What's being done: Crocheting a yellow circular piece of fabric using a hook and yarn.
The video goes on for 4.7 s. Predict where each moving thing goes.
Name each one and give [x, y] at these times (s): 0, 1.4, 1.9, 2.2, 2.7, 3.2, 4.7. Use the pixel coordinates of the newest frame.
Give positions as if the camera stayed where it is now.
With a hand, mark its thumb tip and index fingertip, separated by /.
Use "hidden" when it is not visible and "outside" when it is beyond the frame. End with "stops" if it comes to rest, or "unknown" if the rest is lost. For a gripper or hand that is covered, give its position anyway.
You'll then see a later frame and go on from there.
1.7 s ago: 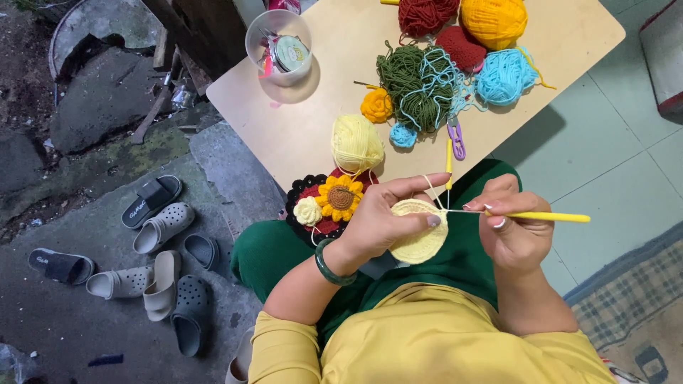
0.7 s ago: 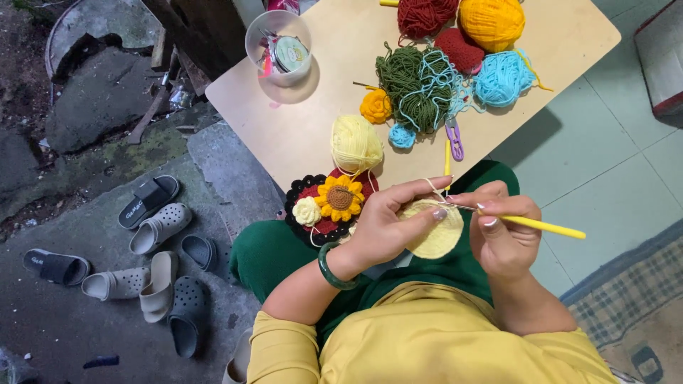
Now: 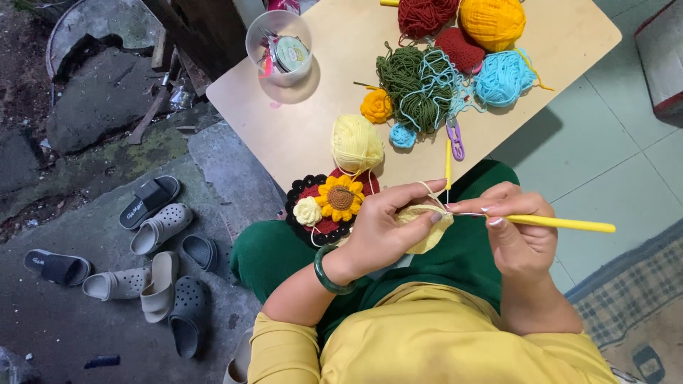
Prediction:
yellow-handled crochet hook: [542, 221] [539, 240] [484, 265] [517, 252] [537, 215] [523, 227] [541, 220]
left hand: [435, 213]/[443, 177] [437, 212]/[437, 172] [447, 215]/[447, 177] [448, 225]/[444, 179] [444, 225]/[453, 185] [445, 222]/[449, 182] [436, 215]/[446, 195]
right hand: [492, 218]/[487, 221] [502, 232]/[485, 224] [456, 232]/[448, 230] [470, 240]/[466, 235] [506, 219]/[498, 220] [489, 224]/[478, 220] [492, 215]/[483, 219]

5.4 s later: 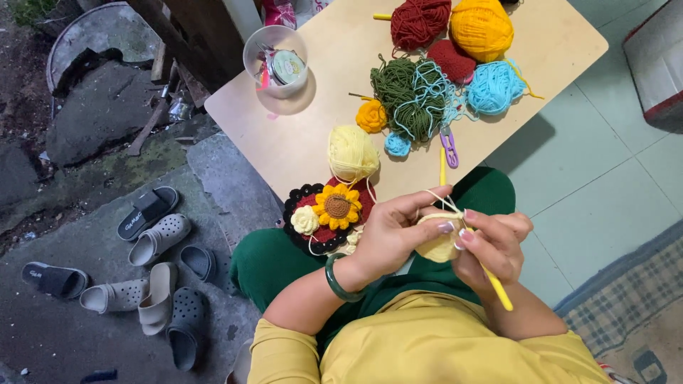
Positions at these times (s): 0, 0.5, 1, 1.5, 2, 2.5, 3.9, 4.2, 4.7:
yellow-handled crochet hook: [488, 271] [535, 237] [478, 274] [523, 243] [515, 226] [533, 228] [532, 243] [521, 235] [516, 255]
pale yellow crocheted circle: [440, 236] [425, 228] [431, 236] [419, 235] [425, 240] [425, 237] [427, 233] [428, 233] [431, 239]
left hand: [448, 226]/[447, 188] [437, 217]/[440, 187] [450, 228]/[444, 186] [438, 231]/[437, 185] [441, 234]/[445, 193] [439, 231]/[446, 196] [442, 227]/[442, 187] [442, 223]/[445, 185] [446, 232]/[443, 187]
right hand: [457, 235]/[460, 239] [506, 231]/[491, 230] [454, 243]/[447, 246] [490, 240]/[484, 239] [491, 229]/[480, 226] [502, 231]/[492, 232] [505, 240]/[487, 237] [493, 235]/[478, 233] [473, 242]/[466, 241]

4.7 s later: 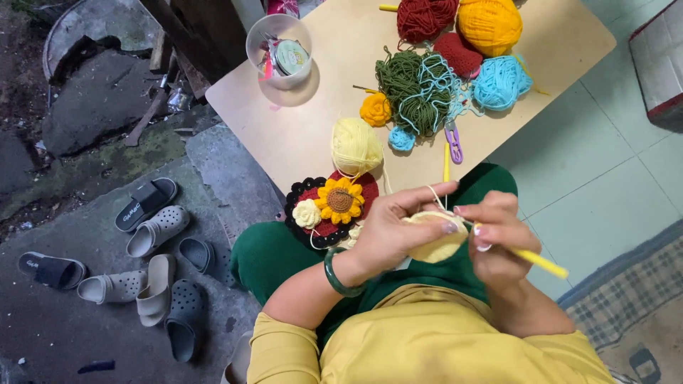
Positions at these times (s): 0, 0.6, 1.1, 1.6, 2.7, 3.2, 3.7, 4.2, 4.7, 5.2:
yellow-handled crochet hook: [523, 253] [532, 211] [537, 225] [545, 225] [554, 245] [546, 230] [524, 262] [554, 233] [543, 233] [553, 229]
pale yellow crocheted circle: [437, 236] [424, 234] [433, 228] [428, 219] [445, 230] [444, 228] [449, 235] [441, 234] [444, 229] [445, 219]
left hand: [452, 229]/[449, 183] [444, 234]/[453, 193] [442, 219]/[450, 186] [442, 218]/[453, 193] [458, 223]/[459, 188] [457, 221]/[463, 191] [470, 234]/[467, 198] [460, 236]/[466, 202] [462, 227]/[464, 195] [454, 220]/[460, 197]
right hand: [479, 239]/[472, 238] [508, 219]/[497, 221] [505, 224]/[492, 225] [501, 223]/[493, 225] [522, 235]/[506, 234] [517, 230]/[503, 228] [492, 247]/[476, 248] [521, 235]/[507, 235] [512, 232]/[498, 232] [517, 223]/[508, 227]

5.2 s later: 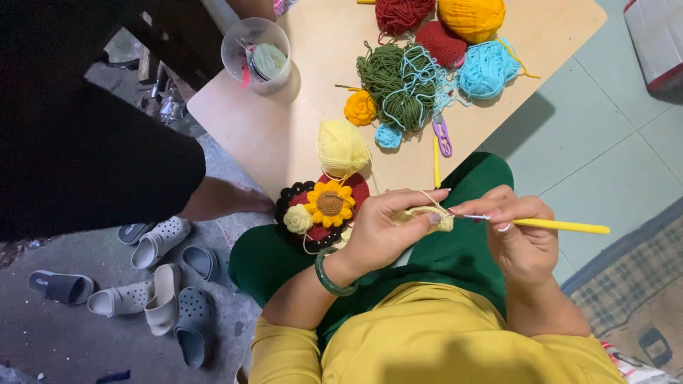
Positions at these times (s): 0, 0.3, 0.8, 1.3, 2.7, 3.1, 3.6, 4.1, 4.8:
yellow-handled crochet hook: [539, 223] [534, 237] [510, 272] [539, 220] [527, 222] [532, 218] [539, 225] [508, 263] [523, 252]
pale yellow crocheted circle: [429, 219] [429, 214] [446, 237] [432, 223] [427, 226] [426, 219] [425, 218] [422, 210] [427, 225]
left hand: [438, 219]/[444, 195] [436, 213]/[443, 191] [455, 229]/[457, 190] [446, 216]/[445, 182] [443, 222]/[444, 177] [441, 222]/[445, 183] [435, 219]/[443, 188] [434, 208]/[442, 185] [438, 216]/[435, 174]
right hand: [502, 218]/[493, 223] [485, 224]/[477, 225] [471, 243]/[467, 239] [514, 219]/[497, 220] [497, 223]/[485, 223] [502, 219]/[492, 221] [500, 220]/[489, 226] [465, 231]/[460, 233] [486, 241]/[474, 236]

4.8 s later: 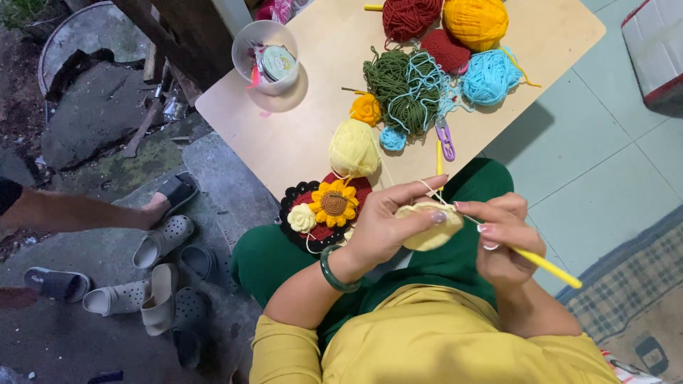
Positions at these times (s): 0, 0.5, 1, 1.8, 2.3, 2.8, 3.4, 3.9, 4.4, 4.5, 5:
yellow-handled crochet hook: [525, 254] [510, 250] [526, 238] [523, 220] [537, 217] [514, 253] [533, 243] [523, 231] [518, 243] [521, 234] [520, 213]
pale yellow crocheted circle: [430, 226] [434, 218] [425, 222] [428, 223] [427, 220] [427, 210] [430, 228] [431, 225] [431, 228] [424, 223] [425, 227]
pale yellow yarn ball: [354, 148] [354, 148] [354, 148] [354, 148] [354, 148] [354, 148] [354, 148] [354, 148] [366, 156] stops
left hand: [441, 217]/[439, 177] [447, 219]/[449, 183] [444, 220]/[441, 178] [446, 222]/[449, 186] [438, 218]/[444, 193] [438, 208]/[442, 188] [442, 218]/[443, 179] [445, 218]/[449, 185] [448, 224]/[444, 180] [440, 219]/[438, 175] [443, 229]/[447, 190]
right hand: [489, 243]/[477, 238] [471, 229]/[461, 227] [492, 231]/[482, 229] [493, 218]/[481, 217] [501, 214]/[488, 218] [466, 228]/[462, 227] [497, 231]/[483, 231] [488, 225]/[477, 225] [478, 236]/[472, 230] [489, 231]/[481, 225] [496, 217]/[485, 216]

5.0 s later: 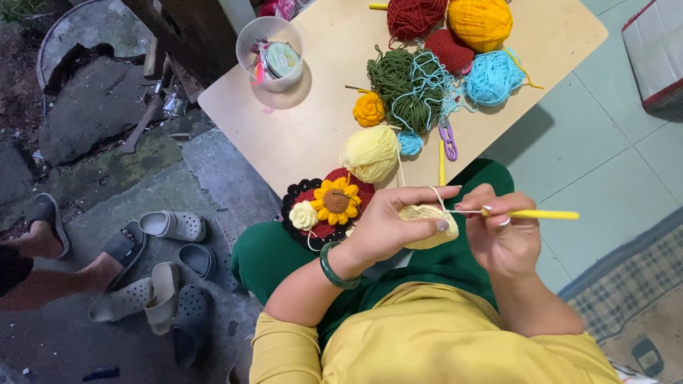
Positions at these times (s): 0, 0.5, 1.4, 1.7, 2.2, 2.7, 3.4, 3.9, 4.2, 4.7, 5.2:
yellow-handled crochet hook: [523, 213] [539, 219] [510, 273] [537, 257] [534, 240] [521, 253] [534, 217] [539, 225] [544, 226] [546, 233] [535, 236]
pale yellow crocheted circle: [428, 226] [431, 219] [448, 233] [446, 243] [439, 234] [439, 234] [430, 231] [432, 221] [432, 221] [432, 218] [430, 216]
pale yellow yarn ball: [371, 154] [371, 154] [371, 154] [378, 157] [377, 158] [388, 158] stops
left hand: [446, 228]/[451, 189] [441, 218]/[450, 193] [459, 225]/[458, 186] [452, 232]/[456, 193] [450, 228]/[456, 190] [458, 232]/[454, 184] [447, 232]/[454, 192] [445, 224]/[452, 196] [442, 221]/[452, 196] [440, 219]/[448, 201] [438, 215]/[447, 195]
right hand: [499, 217]/[488, 216] [506, 217]/[494, 221] [473, 242]/[469, 239] [499, 251]/[487, 244] [502, 234]/[487, 233] [473, 244]/[472, 240] [511, 226]/[500, 224] [508, 223]/[494, 225] [506, 225]/[493, 227] [503, 226]/[491, 230] [487, 223]/[478, 225]

